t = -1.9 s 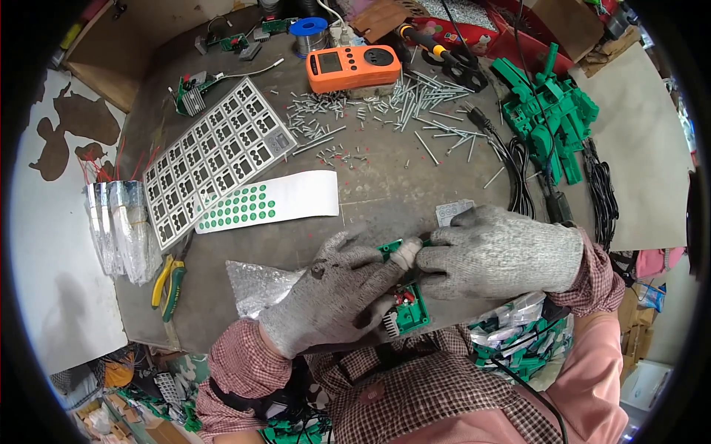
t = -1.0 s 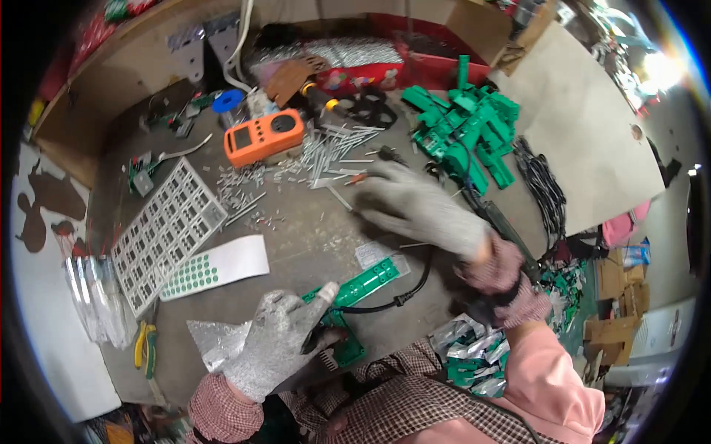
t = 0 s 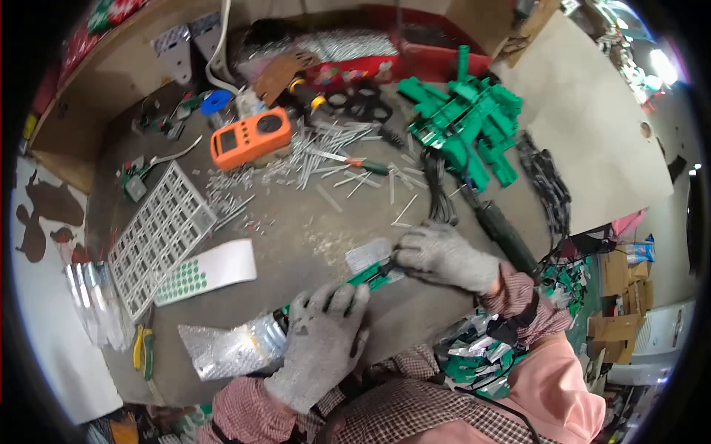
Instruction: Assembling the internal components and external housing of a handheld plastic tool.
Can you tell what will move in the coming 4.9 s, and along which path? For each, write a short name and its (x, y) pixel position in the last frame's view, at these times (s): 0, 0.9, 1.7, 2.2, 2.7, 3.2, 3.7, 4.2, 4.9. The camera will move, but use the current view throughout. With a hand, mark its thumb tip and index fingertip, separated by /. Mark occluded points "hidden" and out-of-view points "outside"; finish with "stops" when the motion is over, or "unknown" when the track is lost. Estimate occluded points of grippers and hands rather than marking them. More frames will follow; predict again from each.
green heating tool with wrapped metal plate: (300, 315) (303, 315) (298, 329) (284, 322) (280, 338) (280, 338) (289, 324) (296, 320) (298, 333)
green plastic housing cover: hidden (490, 237) (327, 316) (307, 313) (303, 324) (303, 324) (309, 316) (318, 315) (317, 332)
left hand: (360, 335)/(362, 290) (376, 328)/(360, 293) (316, 376)/(325, 356) (320, 376)/(324, 354) (273, 207)/(270, 198) (256, 194)/(251, 183) (317, 383)/(328, 371) (282, 231)/(286, 208) (360, 272)/(358, 262)
right hand: (407, 273)/(395, 260) (438, 223)/(432, 215) (346, 342)/(318, 280) (339, 298)/(330, 264) (295, 202)/(286, 190) (274, 187)/(271, 175) (356, 368)/(343, 356) (306, 223)/(304, 218) (378, 304)/(377, 291)

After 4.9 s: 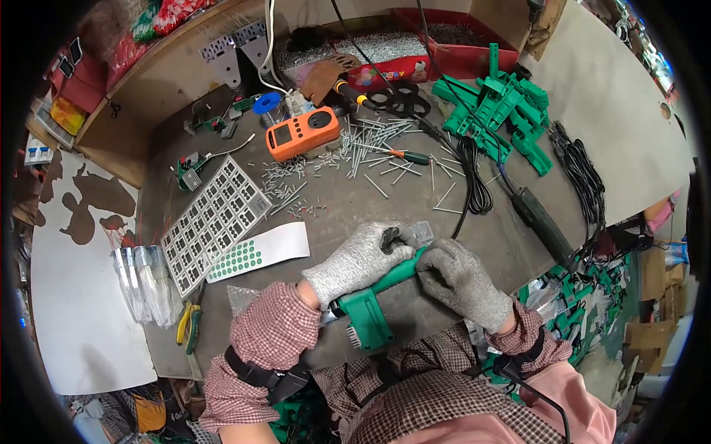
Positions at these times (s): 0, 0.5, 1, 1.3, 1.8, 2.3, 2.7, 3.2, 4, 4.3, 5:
green heating tool with wrapped metal plate: (347, 307) (335, 298) (336, 296) (341, 299) (335, 300) (335, 300) (353, 327) (346, 299) (365, 300) (362, 298) (349, 295)
green plastic housing cover: (364, 307) (357, 295) (356, 295) (359, 297) (357, 297) (357, 297) (360, 330) (363, 296) (393, 288) (403, 281) (406, 269)
dark corded electric screwdriver: (542, 225) (542, 225) (542, 225) (542, 225) (542, 225) (542, 225) (542, 225) (544, 216) (485, 269) (459, 217) (506, 264)
left hand: (409, 252)/(408, 244) (355, 183)/(355, 170) (346, 249)/(355, 237) (342, 278)/(353, 259) (369, 194)/(387, 179) (369, 249)/(377, 233) (362, 291)/(389, 263) (374, 316)/(341, 252) (389, 296)/(392, 257) (390, 298)/(397, 253) (394, 289)/(390, 259)
right hand: (424, 282)/(424, 268) (424, 282)/(420, 270) (418, 283)/(405, 256) (416, 281)/(405, 254) (429, 209)/(417, 191) (420, 300)/(404, 286) (391, 321)/(370, 299) (542, 230)/(551, 204) (502, 295)/(437, 278) (527, 259)/(471, 196) (568, 252)/(502, 193)

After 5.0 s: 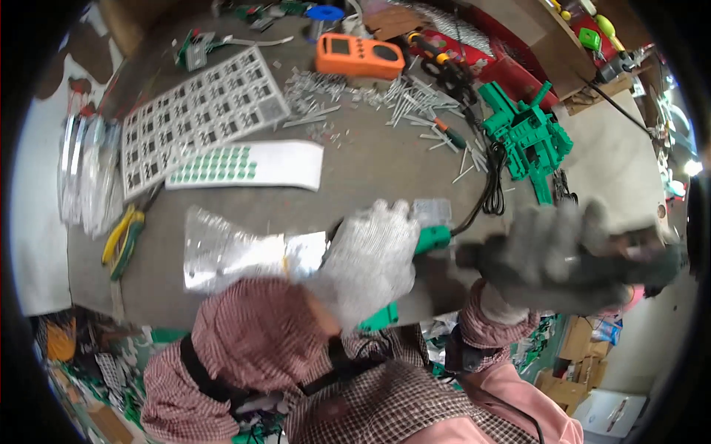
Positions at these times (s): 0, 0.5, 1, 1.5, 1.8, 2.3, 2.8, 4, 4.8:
green heating tool with wrapped metal plate: (344, 253) (353, 244) (355, 244) (344, 255) (348, 261) (347, 254) (355, 257) (358, 265) (343, 265)
green plastic housing cover: (417, 244) (445, 241) (434, 242) (427, 237) (376, 270) (381, 258) (386, 250) (374, 283) (410, 263)
dark corded electric screwdriver: (567, 266) (498, 411) (535, 358) (598, 330) (535, 169) (530, 178) (561, 209) (512, 236) (502, 223)
left hand: (403, 261)/(407, 228) (424, 254)/(410, 231) (412, 256)/(410, 229) (411, 255)/(407, 182) (369, 279)/(360, 224) (365, 275)/(354, 200) (362, 225)/(371, 203) (368, 275)/(371, 205) (323, 299)/(320, 239)
right hand: (599, 275)/(567, 207) (465, 419)/(415, 396) (514, 382)/(463, 376) (552, 350)/(518, 327) (559, 228)/(509, 124) (554, 249)/(517, 157) (597, 285)/(558, 163) (433, 278)/(412, 262) (528, 215)/(518, 197)

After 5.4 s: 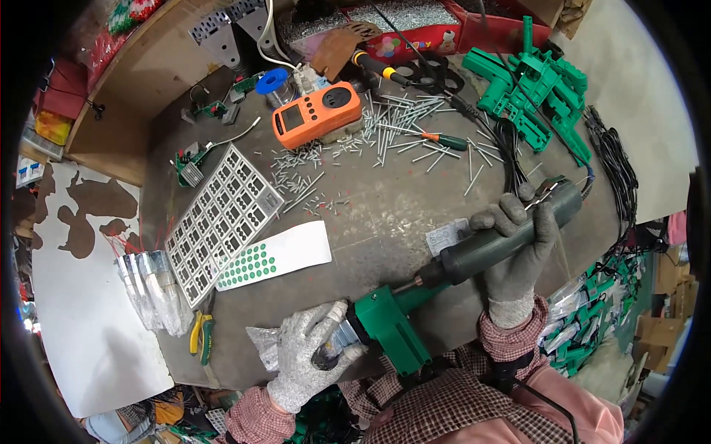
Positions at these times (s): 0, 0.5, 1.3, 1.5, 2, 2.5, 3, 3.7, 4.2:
green heating tool with wrapped metal plate: (362, 320) (360, 316) (370, 325) (367, 326) (376, 314) (384, 365) (384, 365) (384, 365) (367, 329)
green plastic housing cover: (386, 316) (375, 309) (396, 326) (399, 324) (414, 307) (415, 413) (415, 413) (415, 413) (395, 349)
dark corded electric screwdriver: (502, 236) (503, 238) (520, 262) (512, 261) (531, 252) (570, 189) (588, 222) stops
sheet of round green stickers: (274, 254) (274, 254) (274, 254) (274, 254) (274, 254) (299, 245) (345, 347) (300, 274) (217, 274)
left hand: (364, 352)/(340, 306) (367, 355)/(339, 339) (368, 349)/(340, 332) (364, 353)/(335, 334) (363, 348)/(336, 329) (269, 278)/(270, 261) (364, 386)/(280, 311) (321, 306)/(312, 286) (238, 296)/(205, 272)
right hand: (546, 205)/(528, 189) (554, 204)/(529, 193) (559, 235)/(541, 223) (558, 235)/(536, 223) (558, 236)/(530, 223) (565, 194)/(578, 166) (373, 345)/(328, 313) (340, 311)/(336, 293) (404, 289)/(406, 272)

